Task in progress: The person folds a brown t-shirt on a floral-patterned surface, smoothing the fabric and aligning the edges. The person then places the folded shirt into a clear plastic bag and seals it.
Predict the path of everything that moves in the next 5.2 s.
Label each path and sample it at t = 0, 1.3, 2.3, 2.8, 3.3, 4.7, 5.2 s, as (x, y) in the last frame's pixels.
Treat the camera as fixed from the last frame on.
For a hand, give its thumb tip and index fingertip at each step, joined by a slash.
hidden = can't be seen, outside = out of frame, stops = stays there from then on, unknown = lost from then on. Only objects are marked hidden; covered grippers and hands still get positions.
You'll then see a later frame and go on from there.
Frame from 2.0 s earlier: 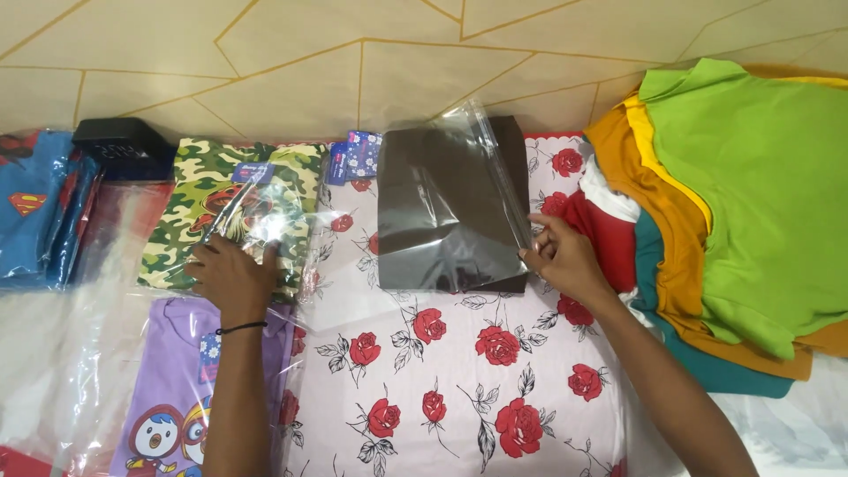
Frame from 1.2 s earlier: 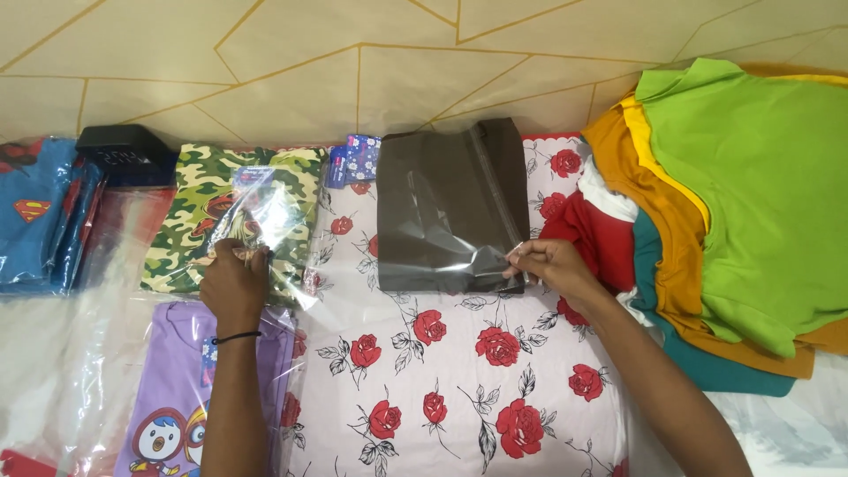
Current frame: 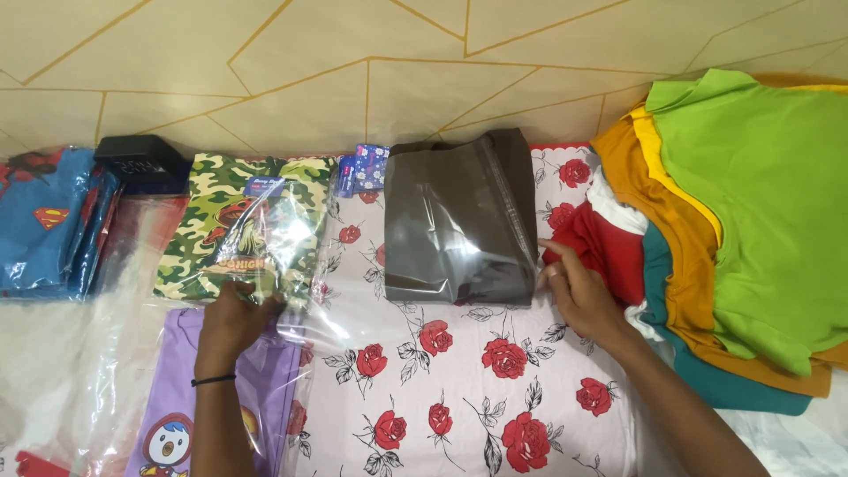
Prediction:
folded brown t-shirt: (460, 219) (460, 219) (457, 221) (458, 220) (491, 235) (478, 239) (457, 238)
clear plastic bag: (391, 236) (351, 211) (309, 288) (283, 292) (266, 291) stops
left hand: (277, 303)/(254, 293) (164, 210)/(172, 208) (175, 221)/(175, 222) (186, 223)/(159, 214) (398, 272)/(389, 236) (493, 277)/(486, 231) (397, 235)/(402, 215)
right hand: (554, 274)/(538, 240) (538, 147)/(532, 157) (527, 216)/(540, 242) (503, 235)/(525, 229) (544, 246)/(559, 237) (529, 249)/(535, 212) (477, 249)/(481, 205)

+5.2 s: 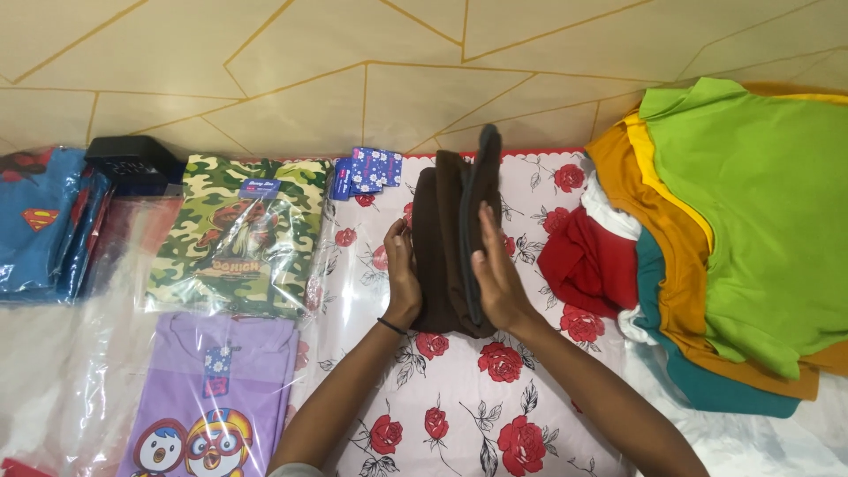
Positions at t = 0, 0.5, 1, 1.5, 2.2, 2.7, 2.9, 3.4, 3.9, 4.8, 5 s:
folded brown t-shirt: (456, 241) (450, 242) (460, 242) (540, 245) (534, 226) (526, 240) (518, 248) (516, 264) (536, 287) stops
left hand: (395, 238)/(400, 218) (382, 225)/(389, 220) (410, 216)/(421, 215) (525, 304)/(526, 275) (531, 308)/(487, 245) (533, 341)/(497, 264) (521, 319)/(490, 260) (499, 315)/(467, 261) (405, 303)/(389, 293) (402, 290)/(396, 273) (384, 281)/(395, 268)
right hand: (476, 252)/(480, 208) (427, 267)/(429, 233) (464, 267)/(464, 223) (530, 214)/(570, 194) (544, 214)/(550, 198) (526, 246)/(544, 204) (517, 250)/(537, 209) (505, 278)/(533, 214) (525, 294)/(527, 233) stops

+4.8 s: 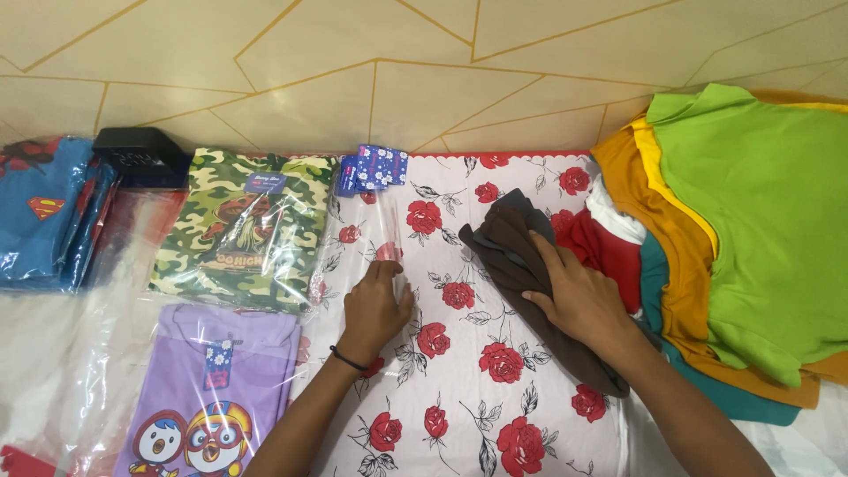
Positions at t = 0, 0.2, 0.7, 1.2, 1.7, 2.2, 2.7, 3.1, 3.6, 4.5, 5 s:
folded brown t-shirt: (543, 289) (543, 289) (544, 289) (513, 291) (517, 314) (504, 288) (508, 288) (496, 301) (497, 296) (480, 292) (474, 285)
clear plastic bag: (273, 272) (272, 272) (275, 270) (280, 263) (309, 249) (310, 248) (313, 247) (340, 233) (352, 225) (370, 221) (389, 221)
left hand: (405, 289)/(399, 272) (386, 280)/(398, 267) (390, 286)/(382, 260) (421, 299)/(409, 268) (407, 295)/(403, 263) (404, 279)/(404, 256) (402, 264)/(407, 251) (443, 284)/(463, 283) (434, 279)/(429, 237) (384, 258)/(363, 241) (461, 280)/(384, 204)
right hand: (530, 294)/(537, 235) (530, 293)/(537, 234) (531, 294)/(536, 235) (531, 298)/(517, 244) (507, 314)/(484, 270) (491, 314)/(456, 272) (492, 297)/(453, 269) (477, 311)/(461, 268) (480, 298)/(469, 249) (475, 282)/(477, 252) (483, 280)/(482, 250)

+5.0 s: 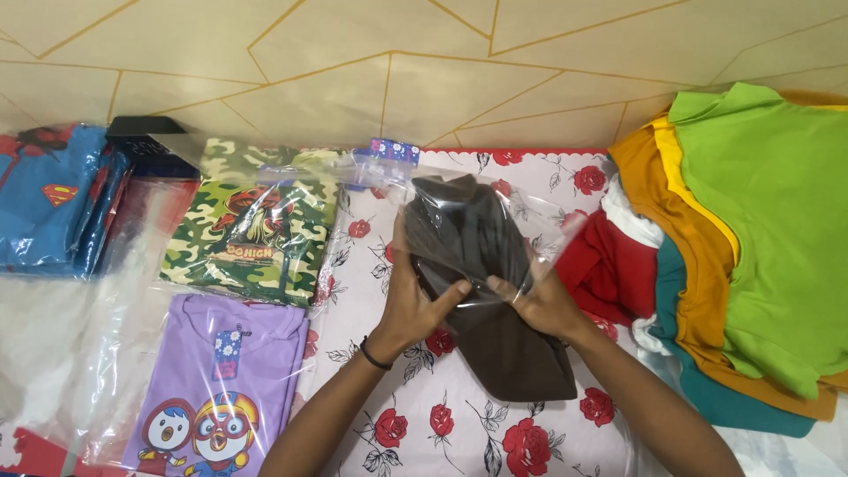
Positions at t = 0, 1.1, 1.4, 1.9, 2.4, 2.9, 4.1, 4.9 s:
folded brown t-shirt: (488, 285) (490, 287) (488, 271) (496, 263) (505, 246) (495, 247) (509, 217) (492, 270)
clear plastic bag: (404, 219) (458, 223) (486, 216) (520, 213) (531, 225) (530, 237) (549, 221) (527, 280)
left hand: (475, 279)/(398, 199) (473, 316)/(395, 204) (499, 310)/(429, 211) (492, 304)/(410, 206) (463, 312)/(407, 205) (473, 284)/(411, 192) (506, 347)/(483, 268) (449, 292)/(446, 268)
right hand: (496, 279)/(496, 248) (504, 278)/(504, 257) (492, 270)/(510, 233) (509, 256)/(511, 230) (523, 243)/(536, 208) (507, 252)/(517, 219) (515, 198)/(552, 150) (491, 265)/(484, 217)

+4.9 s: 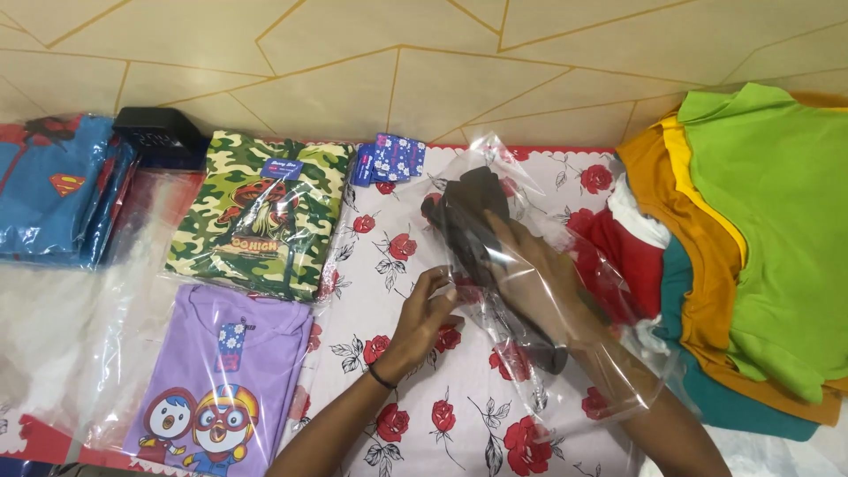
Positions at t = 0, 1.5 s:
left hand: (454, 289)/(451, 265) (412, 273)/(396, 247)
right hand: (496, 263)/(490, 215) (442, 295)/(429, 246)

